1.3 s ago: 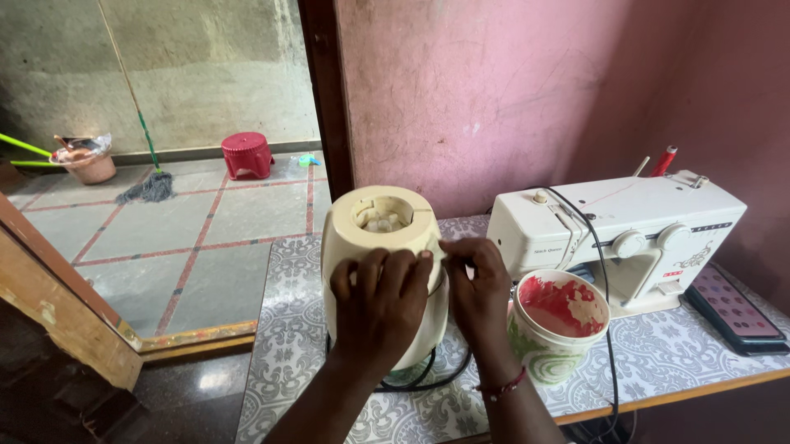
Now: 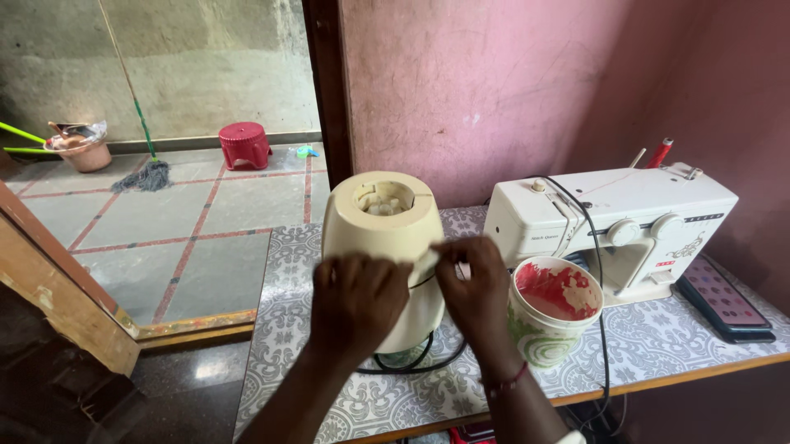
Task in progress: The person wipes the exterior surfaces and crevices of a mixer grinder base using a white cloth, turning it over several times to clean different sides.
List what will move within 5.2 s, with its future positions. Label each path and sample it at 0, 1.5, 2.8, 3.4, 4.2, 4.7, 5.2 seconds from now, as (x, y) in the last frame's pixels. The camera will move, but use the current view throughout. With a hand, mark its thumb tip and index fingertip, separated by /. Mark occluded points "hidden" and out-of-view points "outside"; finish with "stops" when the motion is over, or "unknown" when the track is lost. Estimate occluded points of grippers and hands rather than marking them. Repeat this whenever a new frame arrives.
white cloth: (423, 263) (411, 217) (391, 287) (398, 302) (415, 263) (413, 300) (420, 259)
left hand: (404, 277)/(398, 274) (393, 220)/(383, 217) (386, 308)/(387, 297) (389, 319)/(397, 307) (393, 264)/(402, 246) (390, 317)/(407, 299) (391, 277)/(407, 258)
right hand: (445, 257)/(442, 251) (430, 227)/(429, 214) (405, 293)/(407, 278) (415, 304)/(415, 296) (410, 260)/(421, 260) (411, 312)/(424, 302) (431, 262)/(434, 257)

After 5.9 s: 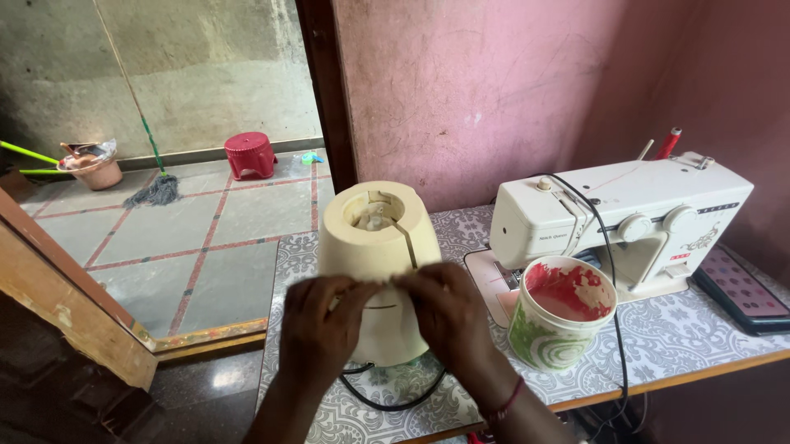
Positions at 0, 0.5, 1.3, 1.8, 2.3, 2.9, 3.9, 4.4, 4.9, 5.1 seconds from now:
white cloth: (386, 285) (399, 302) (407, 255) (406, 237) (412, 207) (423, 180) (410, 237) (412, 238) (422, 270) (413, 228)
left hand: (361, 301)/(373, 288) (376, 314)/(384, 302) (383, 270)/(395, 256) (400, 229)/(405, 219) (379, 180)/(390, 170) (368, 176)/(395, 156) (383, 197)/(376, 188) (387, 189)/(388, 183) (400, 220)/(394, 211) (378, 172)/(367, 169)
right hand: (412, 292)/(402, 281) (416, 307)/(411, 294) (424, 264)/(427, 256) (412, 265)/(427, 251) (440, 234)/(447, 229) (487, 197)/(480, 170) (431, 295)/(436, 268) (446, 304)/(447, 309) (450, 343)/(453, 348) (446, 285)/(446, 299)

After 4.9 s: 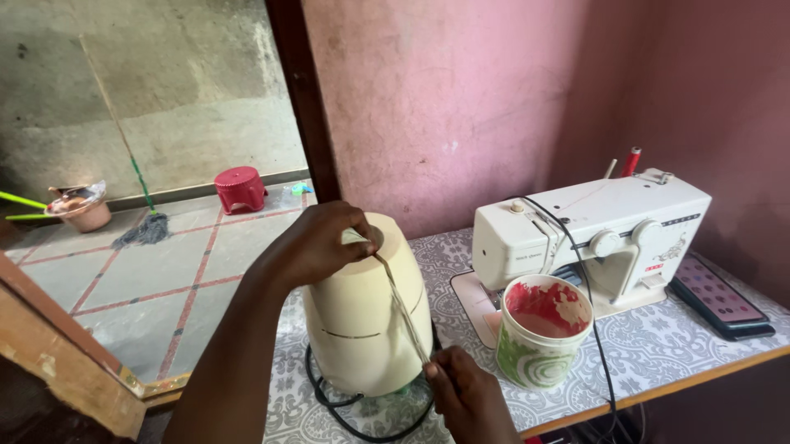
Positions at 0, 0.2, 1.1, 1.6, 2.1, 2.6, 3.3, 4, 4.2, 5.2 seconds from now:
white cloth: (396, 296) (384, 256) (380, 238) (390, 278) (390, 288) (399, 306) (401, 307) (387, 273) (395, 276) (406, 278)
left hand: (370, 250)/(365, 242) (347, 207)/(336, 205) (338, 195)/(324, 199) (362, 229)/(347, 224) (354, 212)/(334, 211) (367, 238)/(350, 236) (364, 228)/(343, 226) (332, 196)/(319, 204) (346, 210)/(332, 215) (345, 205)/(332, 211)
right hand: (429, 366)/(433, 371) (419, 309)/(422, 323) (439, 286)/(435, 303) (420, 360)/(422, 366) (436, 373)/(439, 383) (448, 399)/(452, 404) (455, 389)/(462, 403) (456, 327)/(457, 348) (482, 329)/(482, 348) (473, 374)/(474, 393)

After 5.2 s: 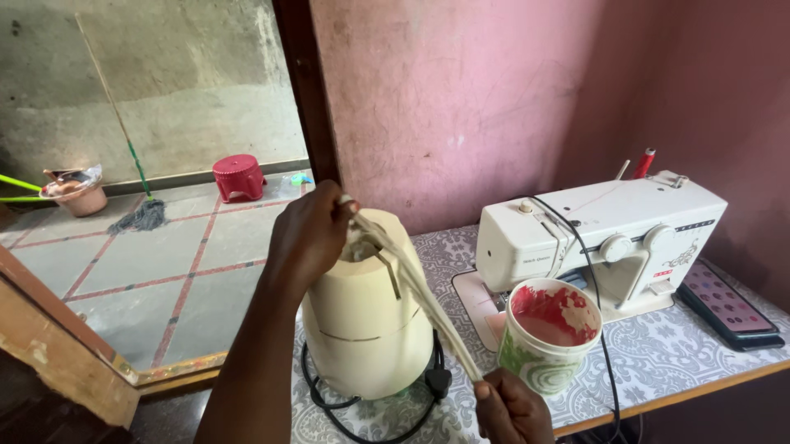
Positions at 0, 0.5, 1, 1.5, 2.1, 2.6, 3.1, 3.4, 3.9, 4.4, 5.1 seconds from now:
white cloth: (413, 284) (405, 319) (406, 311) (415, 328) (394, 276) (411, 332) (385, 261) (414, 340) (394, 246) (426, 268) (435, 306)
left hand: (352, 206)/(339, 211) (374, 235)/(357, 232) (343, 213)/(337, 215) (383, 245)/(377, 241) (326, 184)/(324, 185) (372, 242)/(358, 235) (316, 183)/(305, 183) (373, 249)/(365, 245) (314, 190)/(300, 189) (371, 247)/(373, 208) (427, 303)/(435, 290)
right hand: (480, 387)/(481, 405) (442, 425)/(449, 431) (446, 411)/(448, 410) (450, 421)/(458, 429) (438, 360)/(440, 374) (454, 430)/(463, 441) (419, 341)/(425, 350) (460, 443)/outside (471, 319)/(480, 339) (527, 262)/(504, 276) (470, 315)/(472, 300)

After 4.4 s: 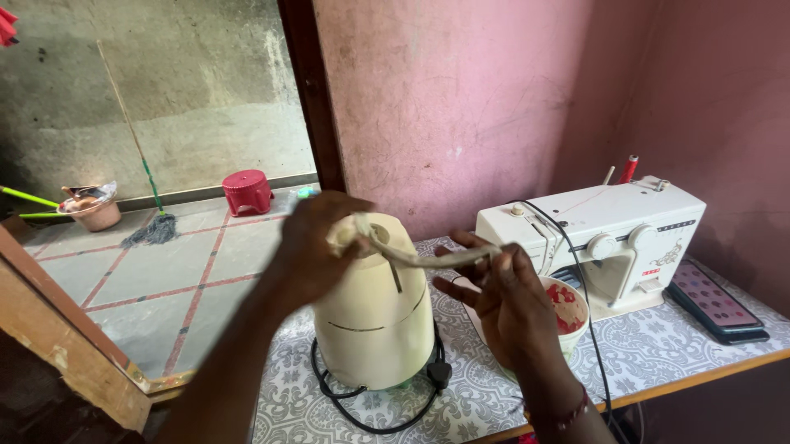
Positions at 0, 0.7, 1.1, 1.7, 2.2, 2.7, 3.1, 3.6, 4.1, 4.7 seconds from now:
white cloth: (417, 258) (428, 294) (410, 304) (383, 252) (383, 304) (363, 269) (381, 310) (387, 324) (503, 324) hidden
left hand: (368, 240)/(369, 205) (418, 289)/(426, 279) (409, 310)/(409, 296) (363, 270)/(378, 241) (367, 345)/(374, 310) (358, 313)/(352, 274) (370, 345)/(369, 308) (368, 364)/(377, 337) (476, 351)/(493, 329) (512, 316)/(517, 313)
right hand: (506, 250)/(487, 263) (460, 303)/(462, 292) (417, 330)/(434, 293) (403, 245)/(394, 234) (385, 360)/(394, 308) (366, 326)/(380, 265) (380, 365)/(393, 306) (403, 367)/(395, 333) (489, 336)/(507, 313) (520, 320)/(521, 318)

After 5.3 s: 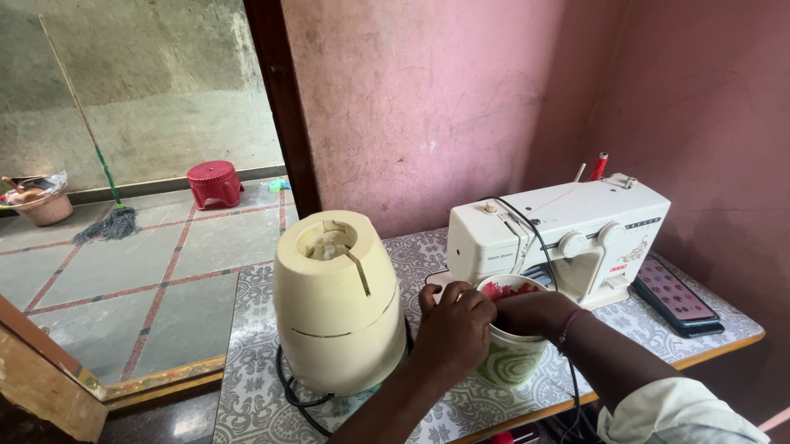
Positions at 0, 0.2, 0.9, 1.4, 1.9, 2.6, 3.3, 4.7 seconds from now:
white cloth: hidden hidden (505, 292) (514, 275) (510, 278) (499, 278) (498, 261) (528, 278)
left hand: (484, 320)/(489, 315) (482, 322)/(488, 315) (480, 315)/(486, 299) (501, 316)/(500, 302) (501, 317)/(499, 294) (501, 317)/(490, 258) (496, 320)/(482, 252) (507, 315)/(488, 249)
right hand: (490, 329)/(484, 326) (491, 321)/(488, 323) (515, 285)/(491, 277) (505, 282)/(509, 268) (504, 284)/(492, 285) (507, 264)/(497, 286) (502, 255)/(502, 293) (533, 270)/(521, 250)

